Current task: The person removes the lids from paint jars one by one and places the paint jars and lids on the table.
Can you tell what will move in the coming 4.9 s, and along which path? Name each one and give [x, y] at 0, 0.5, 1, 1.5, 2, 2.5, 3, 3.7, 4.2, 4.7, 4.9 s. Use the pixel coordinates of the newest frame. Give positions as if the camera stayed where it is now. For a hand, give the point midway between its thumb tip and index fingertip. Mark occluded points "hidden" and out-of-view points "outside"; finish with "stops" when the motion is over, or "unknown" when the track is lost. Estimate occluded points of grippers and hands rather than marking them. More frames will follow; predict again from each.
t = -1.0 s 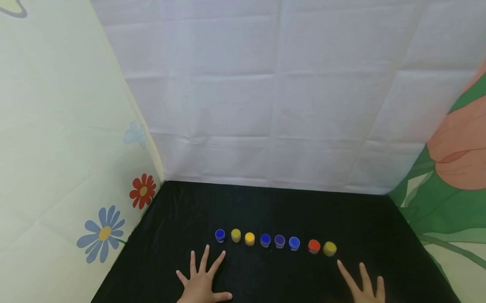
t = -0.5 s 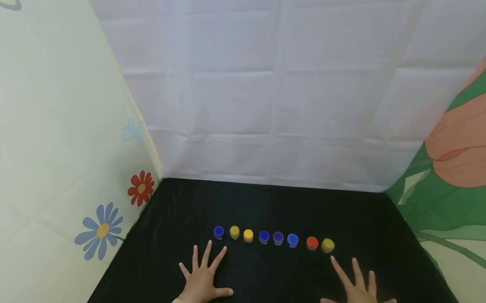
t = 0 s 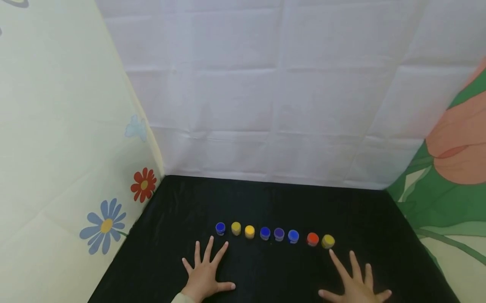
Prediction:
dark blue paint jar: [220, 231] [220, 231] [220, 231] [220, 231] [220, 231] [221, 231] [223, 243] [223, 247] stops
blue paint jar lid: [220, 227] [220, 227] [220, 227] [220, 227] [220, 227] [221, 227] [223, 239] [223, 244] stops
left hand: [242, 264] [243, 262] [236, 249] [222, 233] [224, 227] [228, 228] [231, 239] [230, 242] [231, 244] stops
right hand: [334, 273] [331, 266] [294, 259] [252, 248] [237, 239] [234, 237] [238, 244] [235, 249] stops

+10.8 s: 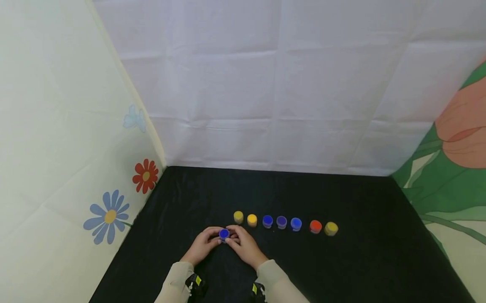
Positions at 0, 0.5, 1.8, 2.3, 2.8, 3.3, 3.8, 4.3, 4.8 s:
dark blue paint jar: [224, 237] [223, 236] [224, 236] [224, 236] [224, 236] [226, 235] [226, 233] [225, 218] [224, 217]
blue paint jar lid: [224, 233] [223, 233] [224, 233] [224, 232] [229, 230] [238, 234] [238, 236] [229, 245] [222, 253]
left hand: [233, 236] [234, 235] [234, 235] [234, 234] [234, 235] [236, 236] [237, 234] [235, 220] [235, 218]
right hand: [236, 234] [235, 235] [235, 234] [235, 233] [239, 231] [248, 237] [246, 237] [236, 246] [229, 256]

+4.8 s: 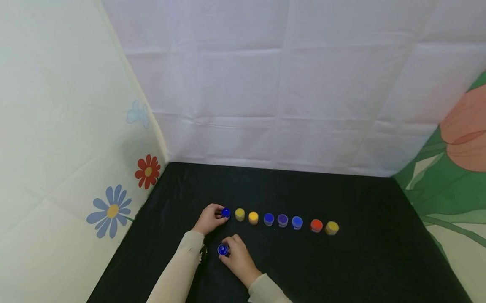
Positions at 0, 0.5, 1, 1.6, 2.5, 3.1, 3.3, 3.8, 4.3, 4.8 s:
mustard yellow paint jar: [240, 215] [240, 215] [240, 215] [240, 215] [240, 221] [238, 227] stops
mustard yellow paint jar lid: [240, 212] [240, 212] [240, 212] [240, 212] [240, 218] [238, 224] stops
left hand: [236, 215] [235, 216] [230, 217] [241, 220] [244, 222] [246, 228] stops
right hand: [230, 252] [231, 252] [234, 250] [252, 228] [255, 227] [252, 228] stops

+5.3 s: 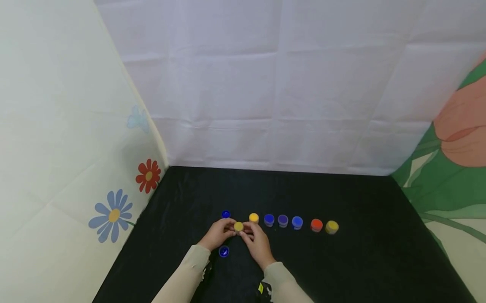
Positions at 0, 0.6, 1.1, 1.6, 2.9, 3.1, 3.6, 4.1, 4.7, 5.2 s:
right hand: [250, 228] [251, 228] [250, 227] [250, 228] [252, 228] [253, 228] [248, 229] [248, 228] [255, 223] [261, 224]

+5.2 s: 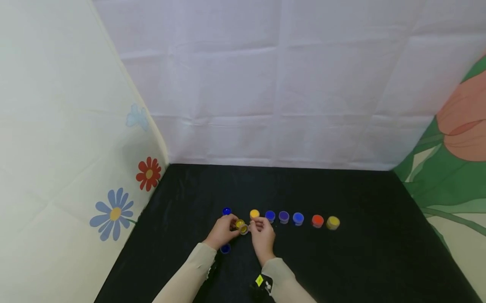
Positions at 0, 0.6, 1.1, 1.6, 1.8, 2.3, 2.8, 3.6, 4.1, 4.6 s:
mustard yellow paint jar: [240, 225] [240, 224] [241, 217] stops
mustard yellow paint jar lid: [244, 229] [240, 242] [238, 254] stops
bright yellow paint jar: [254, 215] [254, 215] [254, 215] [254, 215] [254, 215] [254, 215] [254, 215] [255, 226] stops
left hand: [251, 228] [251, 227] [250, 221] [250, 221] [249, 223] [254, 223] [259, 221] [262, 228] stops
right hand: [262, 221] [249, 242] [248, 257] [248, 255] [248, 253] [263, 233] [270, 224] [270, 230] [268, 227] [266, 227]

